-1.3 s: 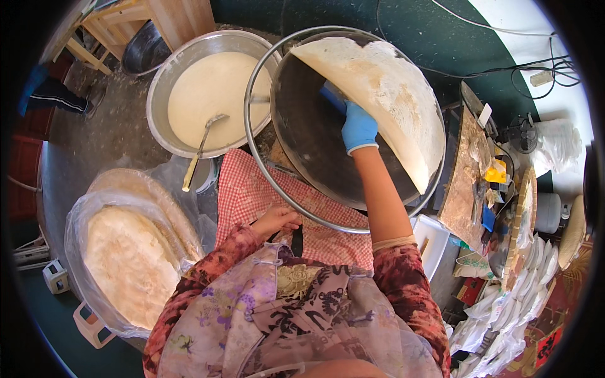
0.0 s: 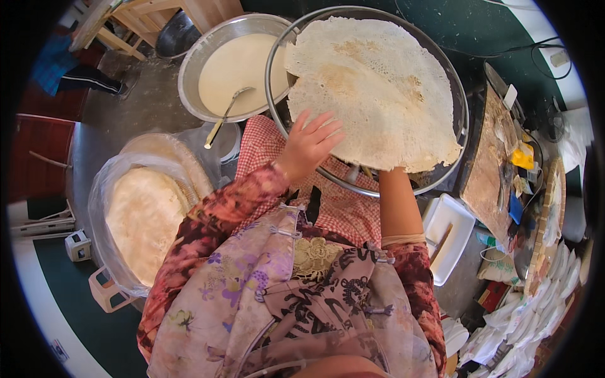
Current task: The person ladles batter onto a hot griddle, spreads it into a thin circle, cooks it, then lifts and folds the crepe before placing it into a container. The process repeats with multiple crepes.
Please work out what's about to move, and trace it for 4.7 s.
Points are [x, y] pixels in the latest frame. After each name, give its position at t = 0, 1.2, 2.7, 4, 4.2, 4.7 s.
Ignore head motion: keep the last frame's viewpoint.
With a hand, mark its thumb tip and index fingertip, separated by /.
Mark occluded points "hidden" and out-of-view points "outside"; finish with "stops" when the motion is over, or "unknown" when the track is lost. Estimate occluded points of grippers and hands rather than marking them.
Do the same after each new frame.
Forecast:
large thin crepe: [371, 93] [156, 168] [153, 238] [146, 233] [145, 215] [145, 215]
wide blue scraper: hidden [436, 99] [304, 88] [296, 112] [300, 116] [300, 135]
left hand: [328, 151]/[338, 137] [109, 172]/[114, 165] [188, 272]/[191, 272] [133, 208]/[124, 215] [123, 208]/[116, 215] [131, 211]/[122, 219]
right hand: [373, 113]/[373, 101] [438, 131]/[442, 114] [305, 118]/[300, 104] [290, 139]/[286, 128] [291, 140]/[287, 130] [289, 150]/[287, 138]

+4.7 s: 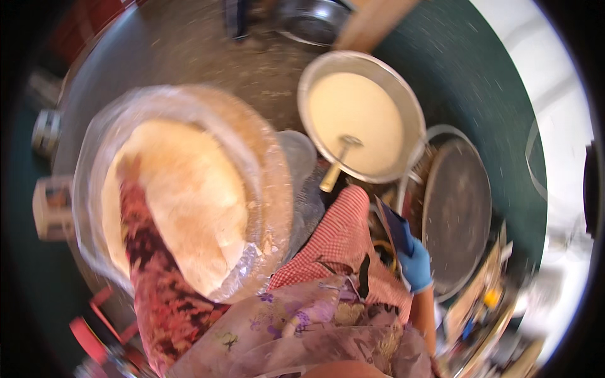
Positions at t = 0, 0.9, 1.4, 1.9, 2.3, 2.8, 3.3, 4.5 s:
wide blue scraper: [393, 227] [487, 272] [463, 179] [457, 239] [486, 153] [470, 298] [466, 310] [466, 310]
metal ladle with yellow handle: [339, 161] [339, 161] [339, 161] [339, 161] [340, 147] [329, 145] [329, 143] [360, 151]
T-shaped wooden batter spreader: hidden hidden [447, 322] [447, 322] [447, 322] [447, 322] [419, 334] [430, 324]
left hand: [134, 155]/[117, 157] [354, 203]/[345, 180] [354, 214]/[344, 192] [357, 208]/[350, 186] [316, 183]/[315, 161] [306, 169]/[305, 154] [314, 163]/[310, 153] [345, 167]/[339, 163]
right hand: [402, 249]/[403, 237] [473, 275]/[473, 275] [455, 196]/[454, 190] [454, 257]/[454, 248] [473, 169]/[472, 166] [468, 300]/[466, 302] [409, 323]/[408, 331] [405, 329]/[414, 330]

